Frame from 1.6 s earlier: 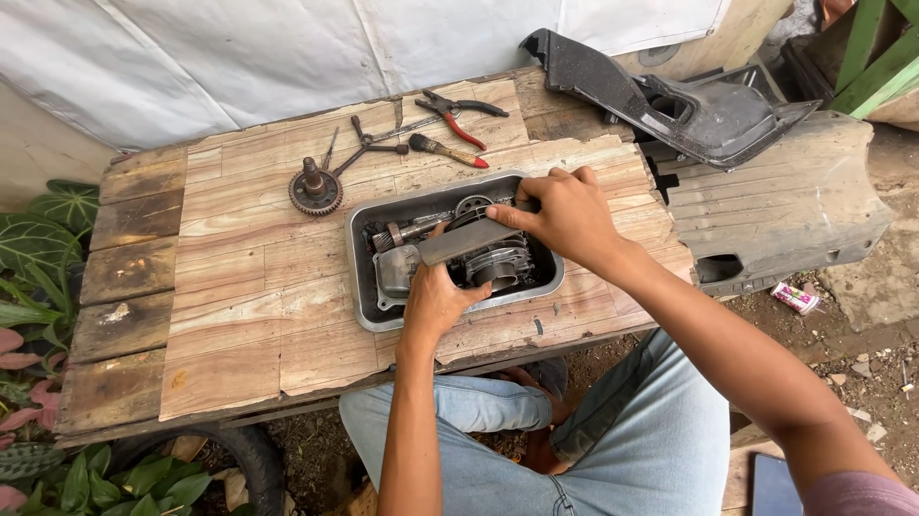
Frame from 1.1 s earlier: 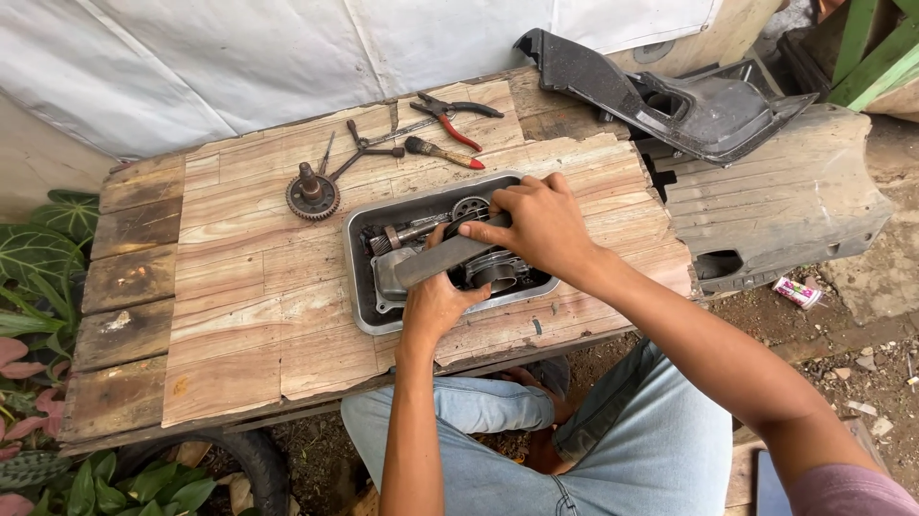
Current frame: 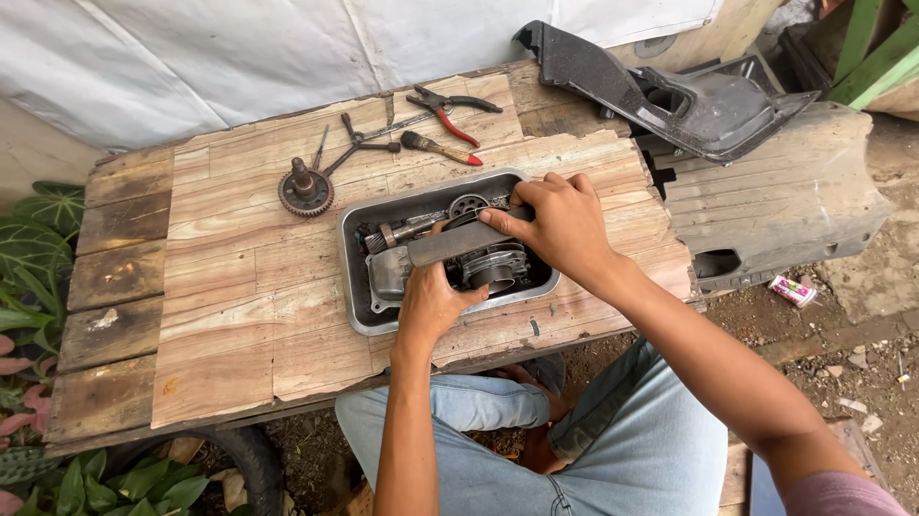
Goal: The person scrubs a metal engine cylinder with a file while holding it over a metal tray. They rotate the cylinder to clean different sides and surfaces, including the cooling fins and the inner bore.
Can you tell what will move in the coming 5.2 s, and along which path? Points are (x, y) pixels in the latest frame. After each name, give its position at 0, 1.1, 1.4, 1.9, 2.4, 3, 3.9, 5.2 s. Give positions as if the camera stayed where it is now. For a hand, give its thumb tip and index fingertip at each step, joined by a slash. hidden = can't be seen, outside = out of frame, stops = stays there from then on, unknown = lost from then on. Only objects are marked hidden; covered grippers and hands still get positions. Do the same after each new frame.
long gray wire brush (file-like tool): (471, 236) (463, 235) (510, 208) (473, 217) (457, 215) (468, 213) (465, 202) (500, 229)
right hand: (486, 220)/(521, 217) (472, 216)/(511, 203) (522, 190)/(561, 181) (488, 196)/(521, 187) (467, 196)/(507, 184) (483, 197)/(522, 190) (483, 187)/(516, 187) (516, 209)/(530, 207)

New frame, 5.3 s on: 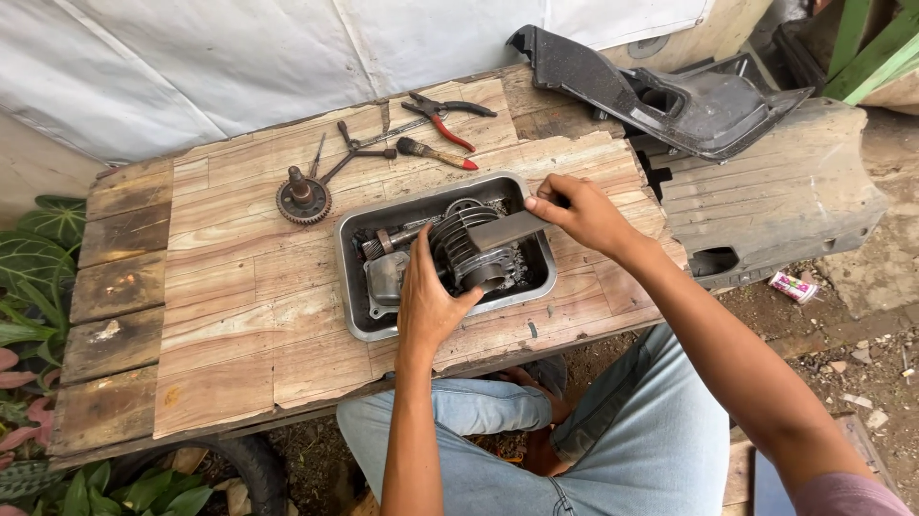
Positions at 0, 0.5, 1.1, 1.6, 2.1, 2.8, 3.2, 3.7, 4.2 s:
long gray wire brush (file-like tool): (520, 224) (498, 228) (475, 232) (509, 239) (515, 288) (521, 253) (518, 275) (517, 262) (508, 258)
left hand: (479, 289)/(427, 225) (474, 289)/(430, 228) (471, 284)/(438, 225) (452, 289)/(430, 215) (461, 279)/(430, 217) (451, 213)/(466, 211) (437, 198)/(454, 208) (451, 210)/(459, 209) (434, 212)/(450, 219)
right hand: (529, 211)/(543, 210) (510, 212)/(524, 212) (491, 232)/(506, 230) (517, 301)/(527, 243) (512, 355)/(533, 292) (526, 299)/(535, 266) (522, 334)/(527, 289) (528, 318)/(533, 274) (514, 313)/(523, 271)

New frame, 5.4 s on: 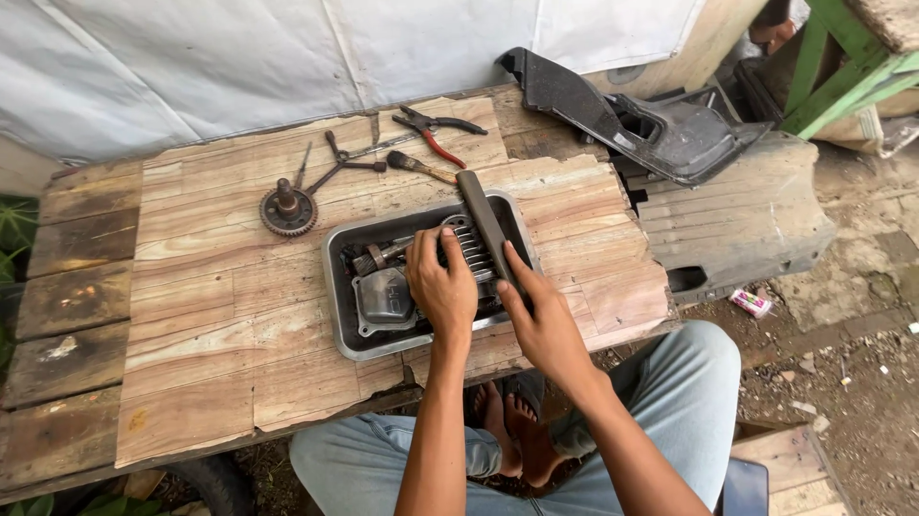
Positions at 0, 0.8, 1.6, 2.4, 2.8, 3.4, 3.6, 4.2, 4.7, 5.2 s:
long gray wire brush (file-like tool): (492, 236) (507, 266) (542, 279) (480, 250) (495, 257) (470, 236) (500, 282) (503, 262) (471, 233) (473, 229)
right hand: (500, 283)/(502, 243) (518, 320)/(518, 272) (565, 348)/(564, 301) (488, 311)/(491, 264) (510, 315)/(504, 269) (485, 300)/(484, 252) (515, 351)/(511, 299) (516, 328)/(521, 276) (485, 287)/(483, 241) (488, 277)/(484, 236)

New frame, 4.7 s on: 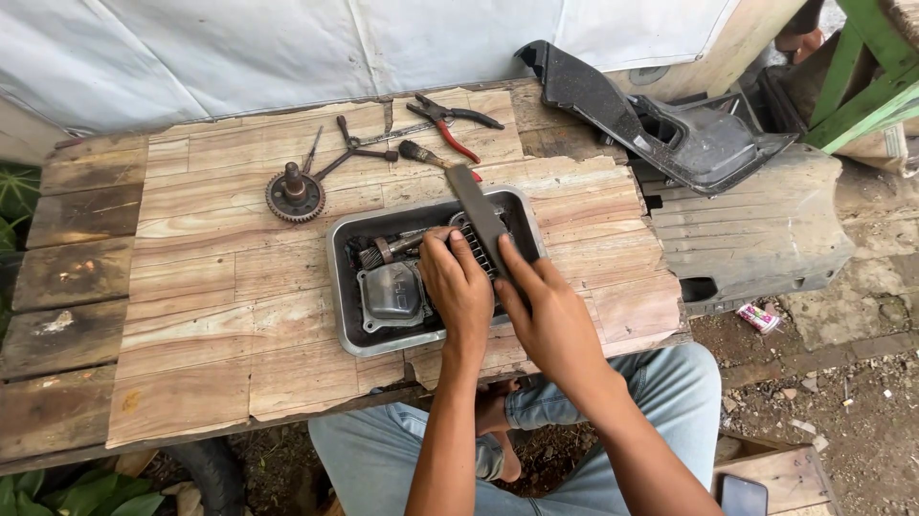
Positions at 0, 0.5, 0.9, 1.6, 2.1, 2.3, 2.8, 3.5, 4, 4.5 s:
long gray wire brush (file-like tool): (485, 229) (488, 226) (541, 278) (527, 270) (531, 265) (501, 243) (511, 265) (532, 285) (532, 234) (495, 236)
right hand: (497, 285)/(496, 239) (501, 276)/(499, 233) (562, 337)/(561, 288) (538, 315)/(533, 277) (550, 318)/(552, 274) (515, 296)/(511, 255) (526, 321)/(519, 279) (551, 336)/(551, 291) (550, 287)/(548, 241) (512, 287)/(505, 248)

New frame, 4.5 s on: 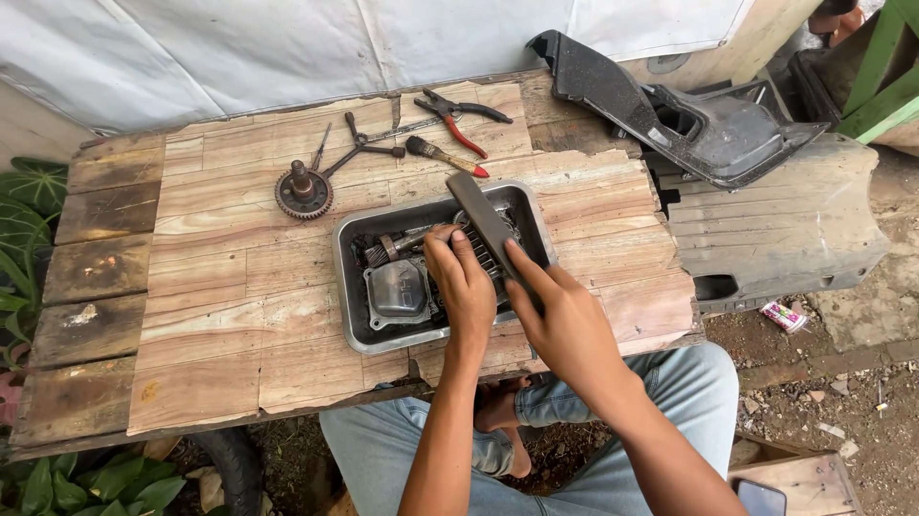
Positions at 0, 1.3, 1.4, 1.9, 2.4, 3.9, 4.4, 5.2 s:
long gray wire brush (file-like tool): (494, 235) (542, 292) (534, 283) (519, 245) (584, 312) (556, 316) (564, 318) (531, 277)
left hand: (461, 233)/(465, 231) (456, 233)/(467, 233) (456, 232)/(468, 232) (457, 233)/(467, 231) (480, 256)/(470, 216) (504, 306)/(440, 246) (491, 314)/(422, 239) (499, 307)/(440, 233)
right hand: (510, 287)/(504, 248) (557, 366)/(563, 310) (548, 349)/(554, 298) (531, 309)/(537, 258) (599, 372)/(608, 313) (560, 375)/(571, 327) (568, 378)/(578, 330) (534, 332)/(549, 284)

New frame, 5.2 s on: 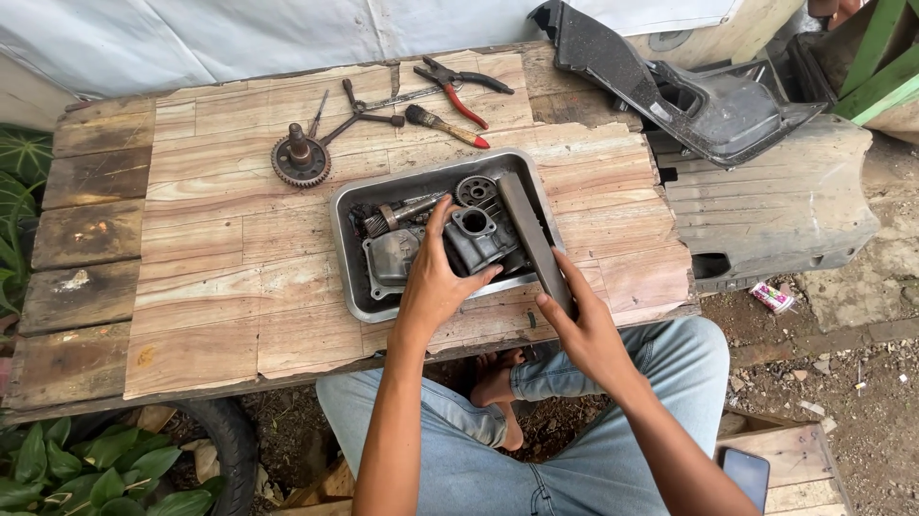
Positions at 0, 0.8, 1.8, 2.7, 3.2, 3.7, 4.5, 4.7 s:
long gray wire brush (file-like tool): (534, 242) (525, 201) (538, 249) (541, 217) (545, 215) (516, 233) stops
left hand: (501, 273)/(443, 197) (501, 270)/(450, 215) (511, 277)/(454, 195) (511, 274)/(454, 201) (513, 274)/(454, 196) (508, 274)/(452, 197) stops
right hand: (536, 296)/(552, 250) (537, 244)/(542, 203) (538, 301)/(544, 255) (536, 265)/(555, 222) (534, 263)/(553, 226) (508, 279)/(523, 237) (500, 281)/(516, 242) (507, 280)/(523, 238)

